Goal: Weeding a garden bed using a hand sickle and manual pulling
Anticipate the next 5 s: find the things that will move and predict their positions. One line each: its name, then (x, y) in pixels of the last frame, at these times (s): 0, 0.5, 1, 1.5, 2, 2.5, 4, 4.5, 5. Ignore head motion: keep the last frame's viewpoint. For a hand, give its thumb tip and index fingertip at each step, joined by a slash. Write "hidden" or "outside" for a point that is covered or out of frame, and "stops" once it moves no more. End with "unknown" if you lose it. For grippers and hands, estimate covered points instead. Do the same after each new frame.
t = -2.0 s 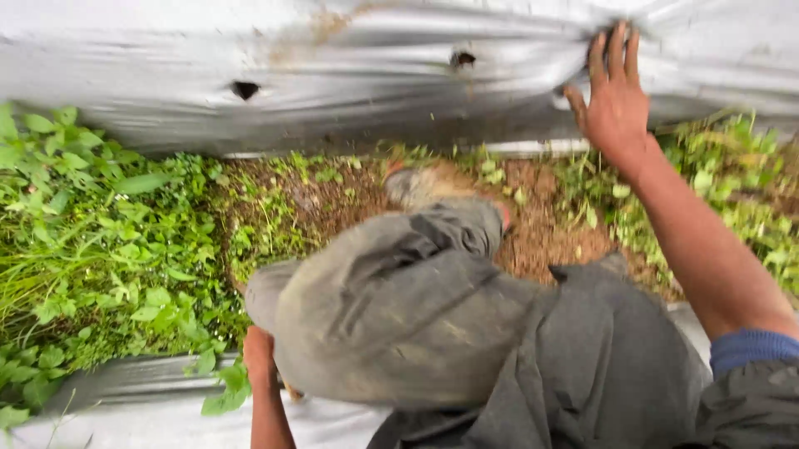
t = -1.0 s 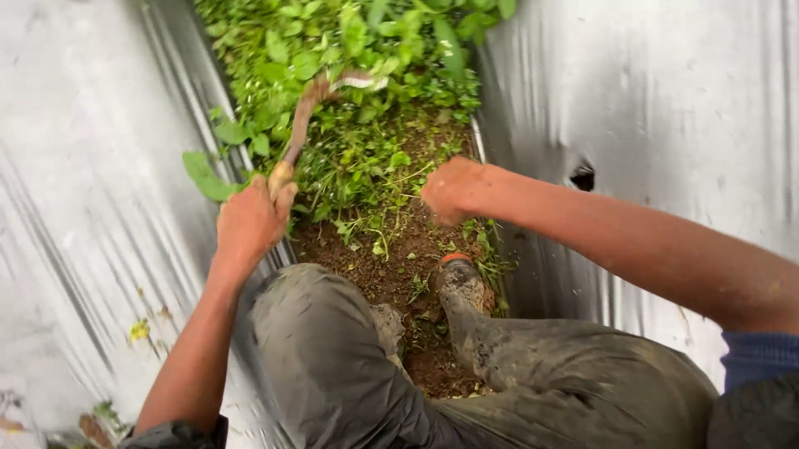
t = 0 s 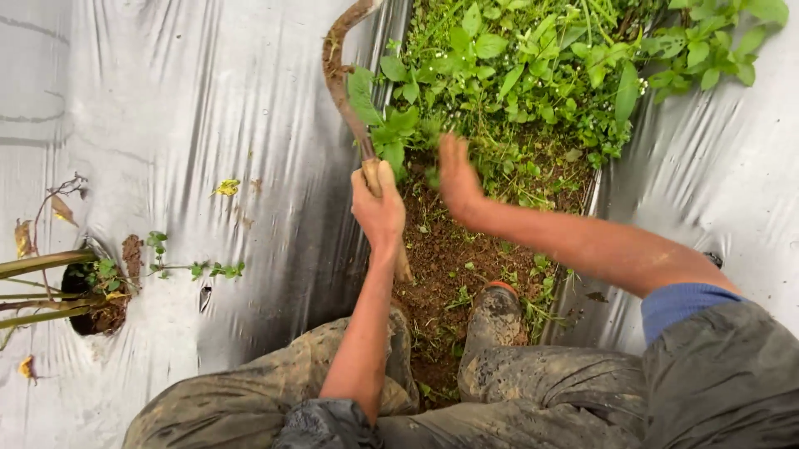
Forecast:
curved hand sickle with wooden handle: (362, 140) (373, 166) (406, 205) (409, 232) (423, 255) (428, 233) (415, 228) stops
long-leaved weed with pale stem: (552, 87) (552, 87) (552, 87) (552, 87) (552, 87) (552, 87) (547, 153) (557, 133) (550, 152)
left hand: (380, 166)/(379, 174) (391, 185)/(388, 191) (419, 217)/(411, 227) (422, 242)/(419, 252) (433, 265)/(419, 273) (440, 241)/(428, 250) (427, 236)/(422, 246) (429, 233)/(424, 242) (426, 236)/(414, 238)
right hand: (462, 188)/(441, 158) (426, 154)/(418, 133) (446, 145)/(451, 137) (467, 142)/(471, 138) (469, 138)/(475, 127) (468, 159)/(477, 148) (446, 209)/(440, 160) (475, 152)/(472, 149) (462, 189)/(468, 171)

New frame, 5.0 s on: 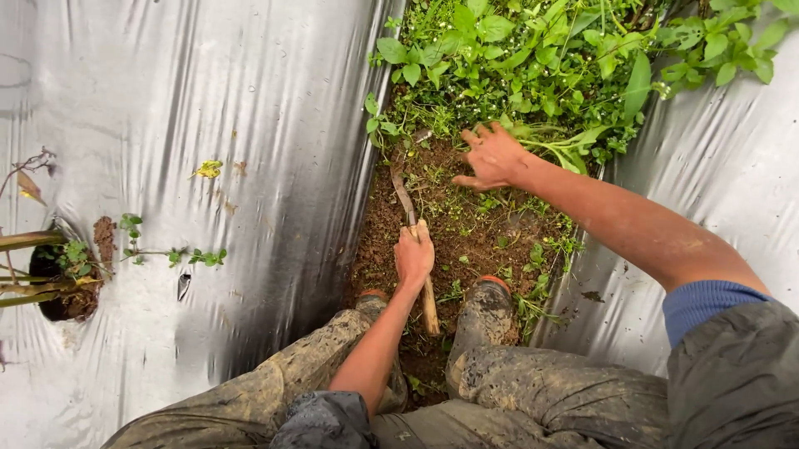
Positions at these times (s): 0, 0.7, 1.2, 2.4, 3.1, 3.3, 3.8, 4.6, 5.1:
curved hand sickle with wooden handle: (411, 216) (433, 213) (442, 177) (402, 224) (396, 226) (396, 223) (391, 227) (396, 218) (410, 218)
long-leaved weed with pale stem: (556, 145) (577, 148) (586, 161) (579, 156) stops
bunch of small leafy weeds: hidden (492, 130) (519, 131) (513, 174) (523, 157) (523, 157) (523, 157) (523, 157) (508, 184)
left hand: (420, 227)/(407, 229) (444, 227)/(439, 238) (448, 194)/(433, 199) (416, 234)/(411, 245) (403, 237)/(398, 244) (406, 236)/(402, 245) (399, 237)/(394, 245) (411, 229)/(409, 241) (422, 231)/(417, 243)
right hand: (458, 180)/(465, 161) (483, 142)/(488, 139) (495, 139)/(502, 136) (501, 201)/(512, 201) (453, 188)/(450, 185) (478, 164)/(478, 161) (407, 180)/(409, 177) (478, 144)/(489, 140) (491, 210)/(501, 221)

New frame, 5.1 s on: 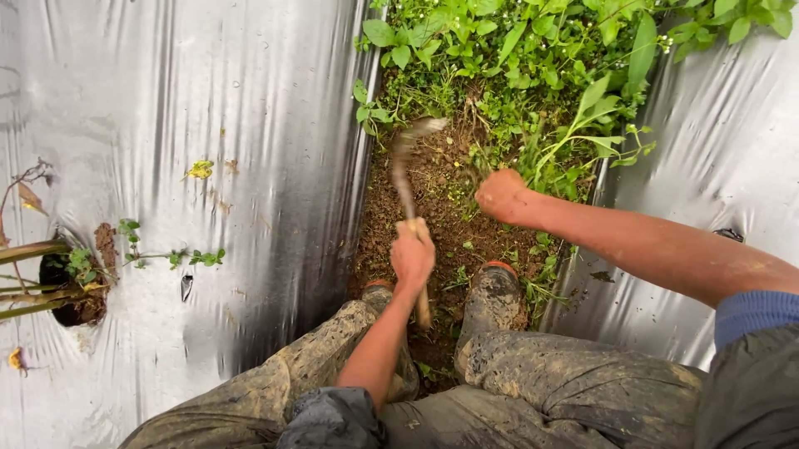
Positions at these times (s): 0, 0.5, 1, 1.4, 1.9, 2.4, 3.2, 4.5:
curved hand sickle with wooden handle: (409, 210) (415, 206) (434, 226) (429, 218) (411, 215) (411, 214) (440, 157) (405, 223)
bunch of small leafy weeds: (506, 168) (515, 188) (514, 185) (522, 206) stops
left hand: (422, 221)/(418, 234) (434, 224)/(432, 238) (443, 243)/(434, 252) (438, 229)/(430, 239) (423, 228)/(418, 237) (426, 229)/(422, 237) (449, 175)/(437, 183) (421, 236)/(416, 247)
right hand: (494, 196)/(505, 206) (492, 220)/(501, 231) (486, 226)/(503, 229) (468, 220)/(497, 206) (465, 116)/(463, 106) (480, 83)/(480, 74) (491, 93)/(488, 97) (476, 133)/(481, 135)

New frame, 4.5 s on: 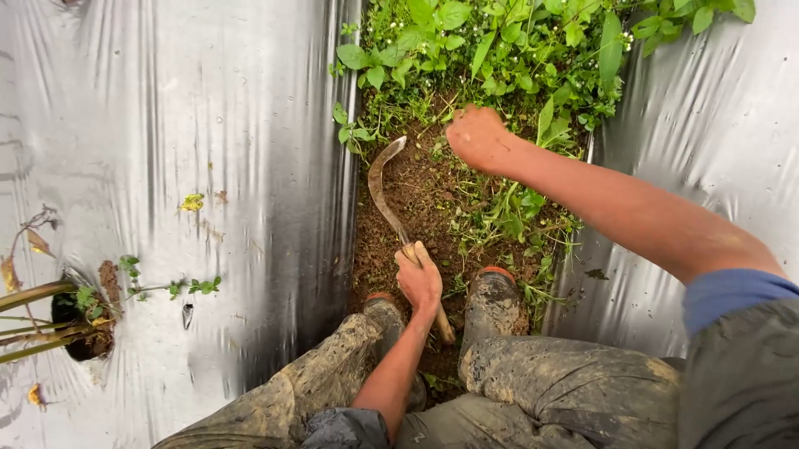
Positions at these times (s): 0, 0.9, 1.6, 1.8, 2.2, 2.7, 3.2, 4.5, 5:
curved hand sickle with wooden handle: (402, 233) (409, 230) (439, 159) (415, 176) (405, 196) (409, 203) (443, 215) (428, 120) (406, 174)
long-leaved weed with pale stem: (537, 156) (537, 156) (537, 156) (537, 156) (545, 145) (549, 180) (554, 197) stops
bunch of small leafy weeds: (507, 215) (507, 215) (507, 215) (507, 215) (507, 215) (489, 232) (493, 248) stops
left hand: (418, 245)/(415, 256) (424, 245)/(422, 254) (450, 180)/(446, 190) (430, 192)/(425, 202) (418, 213)/(417, 227) (431, 221)/(428, 236) (449, 235)/(442, 245) (426, 152)/(404, 154) (412, 195)/(405, 203)
right hand: (463, 141)/(468, 142) (477, 110)/(475, 112) (477, 97)/(474, 97) (502, 129)/(499, 131) (484, 193)/(491, 171) (504, 227)/(506, 205) (505, 227)/(505, 216) (525, 234)/(519, 224) (479, 218)/(474, 192)

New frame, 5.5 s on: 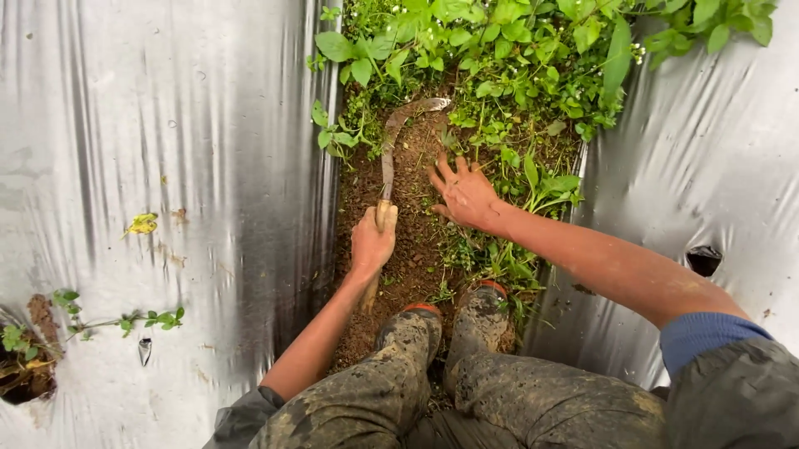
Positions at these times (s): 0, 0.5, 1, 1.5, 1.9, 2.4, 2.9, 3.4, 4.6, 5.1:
curved hand sickle with wooden handle: (387, 190) (393, 187) (373, 207) (378, 198) (395, 211) (390, 201) (423, 233) (414, 254) (383, 224) (381, 222)
long-leaved weed with pale stem: (537, 196) (537, 196) (537, 196) (537, 196) (537, 196) (552, 208) (518, 249) stops
bunch of small leafy weeds: (484, 254) (488, 268) (509, 321) (509, 321) (509, 321) (509, 321) (509, 321) (470, 285) (464, 267) (464, 259)
left hand: (392, 208)/(386, 221) (395, 212)/(389, 226) (382, 229)/(377, 239) (390, 230)/(385, 238) (402, 236)/(393, 241) (406, 233)/(399, 237) (424, 262)/(411, 264) (414, 276)/(398, 278) (396, 254)/(385, 256) (395, 254)/(384, 251)
right hand: (434, 211)/(431, 170) (484, 250)/(500, 250) (493, 311)/(483, 236) (513, 272)/(505, 219) (501, 263)/(481, 203) (499, 250)/(487, 208) (509, 270)/(492, 227) (487, 278)/(474, 228) (475, 226)/(488, 238) (477, 137)/(498, 121)

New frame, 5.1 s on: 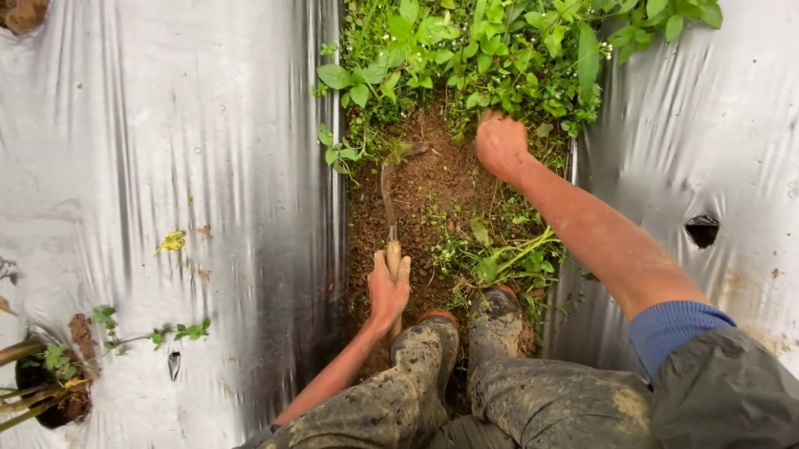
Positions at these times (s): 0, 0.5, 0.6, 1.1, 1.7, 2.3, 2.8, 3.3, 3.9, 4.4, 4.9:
curved hand sickle with wooden handle: (392, 231) (431, 169) (432, 173) (389, 234) (395, 230) (432, 209) (407, 241) (403, 231) (467, 177) (434, 226) (450, 199)
left hand: (408, 259)/(398, 259) (439, 198)/(422, 215) (440, 203)/(421, 221) (396, 256)/(388, 267) (406, 254)/(397, 265) (435, 236)/(420, 246) (409, 265)/(397, 274) (410, 259)/(400, 272) (463, 207)/(448, 214) (429, 254)/(416, 264) (446, 224)/(436, 231)
right hand: (475, 145)/(494, 128) (503, 133)/(506, 128) (503, 131)/(508, 136) (510, 218)/(521, 220) (516, 157)/(529, 146) (500, 161)/(509, 160) (483, 184)/(486, 179) (500, 159)/(515, 145) (536, 148)/(540, 162) (539, 198)/(544, 213) (545, 150)/(550, 157)

